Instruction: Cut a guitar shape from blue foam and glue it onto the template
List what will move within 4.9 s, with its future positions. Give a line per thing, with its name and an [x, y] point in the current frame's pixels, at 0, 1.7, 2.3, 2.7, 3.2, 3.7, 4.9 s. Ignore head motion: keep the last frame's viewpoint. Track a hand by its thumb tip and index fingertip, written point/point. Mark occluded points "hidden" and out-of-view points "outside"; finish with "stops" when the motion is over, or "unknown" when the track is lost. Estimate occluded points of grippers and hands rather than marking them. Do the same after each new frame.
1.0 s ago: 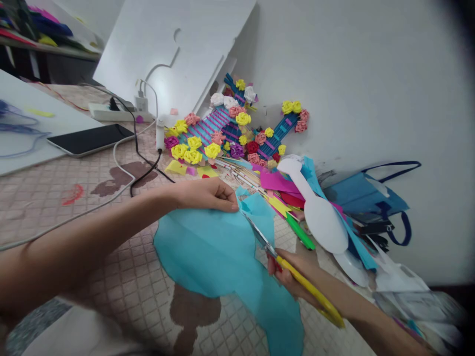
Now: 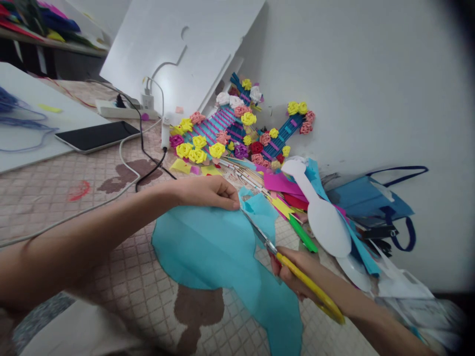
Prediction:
scissors with yellow and red handles: [281, 258] hidden [288, 257] [287, 254] [287, 254] [289, 259] [300, 266]
light blue foam sheet: [219, 251] [238, 244] [234, 246] [231, 246] [231, 245] [232, 244] [240, 249]
left hand: [241, 210]/[231, 214] [222, 197]/[232, 177] [224, 197]/[236, 173] [222, 194]/[233, 173] [222, 194]/[232, 172] [224, 194]/[238, 167] [230, 200]/[251, 173]

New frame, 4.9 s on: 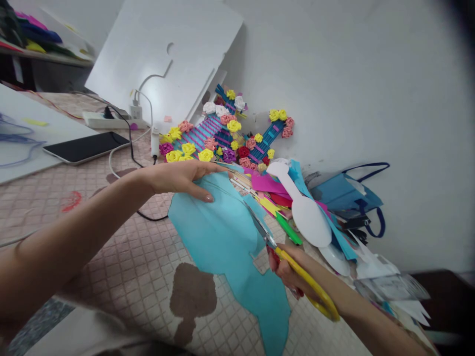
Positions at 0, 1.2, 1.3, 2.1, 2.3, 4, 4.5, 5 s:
scissors with yellow and red handles: [281, 254] [282, 258] [283, 257] [285, 255] [285, 254] [287, 262] [278, 266] hidden
light blue foam sheet: [226, 242] [229, 241] [229, 241] [228, 243] [227, 243] [228, 242] [227, 236] [204, 240]
left hand: [216, 200]/[235, 176] [218, 206]/[243, 182] [219, 206]/[242, 186] [223, 208]/[242, 191] [222, 207]/[241, 190] [227, 189]/[232, 176] [219, 186]/[226, 182] [211, 192]/[226, 179]
right hand: [269, 265]/[276, 271] [275, 266]/[272, 277] [276, 266]/[273, 276] [281, 278]/[283, 279] [278, 273]/[286, 278] [286, 272]/[274, 279] [274, 269]/[261, 265] unknown

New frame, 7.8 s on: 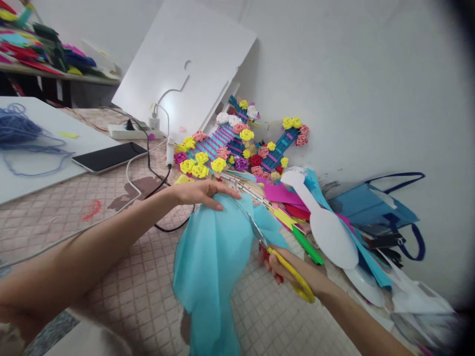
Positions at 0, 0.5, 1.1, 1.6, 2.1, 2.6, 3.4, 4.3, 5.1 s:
scissors with yellow and red handles: [271, 251] [271, 250] [271, 249] [271, 249] [271, 250] [272, 248] [274, 245] [271, 240] [274, 244]

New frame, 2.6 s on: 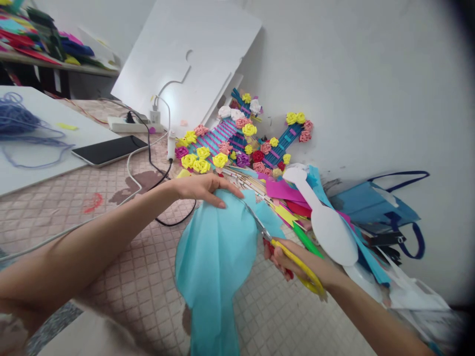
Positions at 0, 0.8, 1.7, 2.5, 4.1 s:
scissors with yellow and red handles: [274, 243] [276, 241] [273, 236] [276, 240] [278, 233]
right hand: [271, 247]/[273, 262] [273, 248]/[272, 259] [273, 241]/[273, 256] [267, 251]/[276, 257] [273, 248]/[280, 251]

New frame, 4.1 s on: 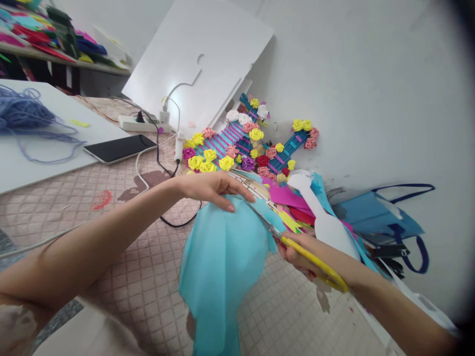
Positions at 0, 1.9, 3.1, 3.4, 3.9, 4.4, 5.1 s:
scissors with yellow and red handles: [284, 240] hidden [297, 230] [306, 237] [322, 241] [325, 265] [292, 230]
light blue foam sheet: [222, 260] [229, 258] [227, 257] [232, 260] [238, 262] [238, 265] [245, 273]
left hand: [235, 214]/[256, 204] [243, 215]/[260, 197] [240, 212]/[259, 193] [249, 210]/[265, 194] [267, 212]/[287, 197] [261, 212]/[276, 199] [266, 225]/[277, 214]

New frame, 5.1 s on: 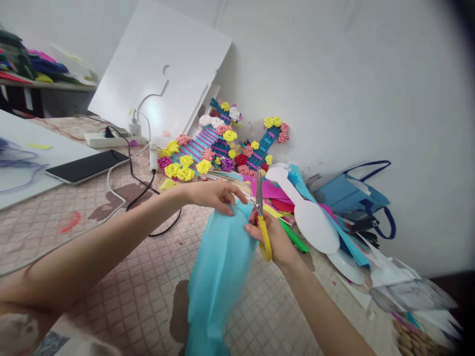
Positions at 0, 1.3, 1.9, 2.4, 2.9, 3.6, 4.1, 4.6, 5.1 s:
scissors with yellow and red handles: [261, 220] [270, 252] [293, 266] [295, 272] [290, 269] [287, 266] [286, 262] [285, 259] [285, 258]
light blue foam sheet: [220, 267] [222, 274] [221, 276] [221, 280] [219, 284] [226, 290] [226, 291] [223, 289] [222, 289]
left hand: [236, 218]/[248, 207] [243, 224]/[235, 218] [243, 221]/[236, 219] [246, 225]/[238, 221] [246, 232]/[239, 228] [246, 239]/[246, 233] [246, 235]/[244, 236] [247, 232]/[243, 235] [247, 232]/[241, 237]
right hand: [242, 228]/[251, 222] [252, 252]/[262, 249] [290, 271]/[279, 277] [296, 276]/[286, 293] [291, 273]/[283, 291] [284, 272]/[284, 291] [281, 272]/[288, 284] [279, 267]/[288, 281] [277, 267]/[288, 280]

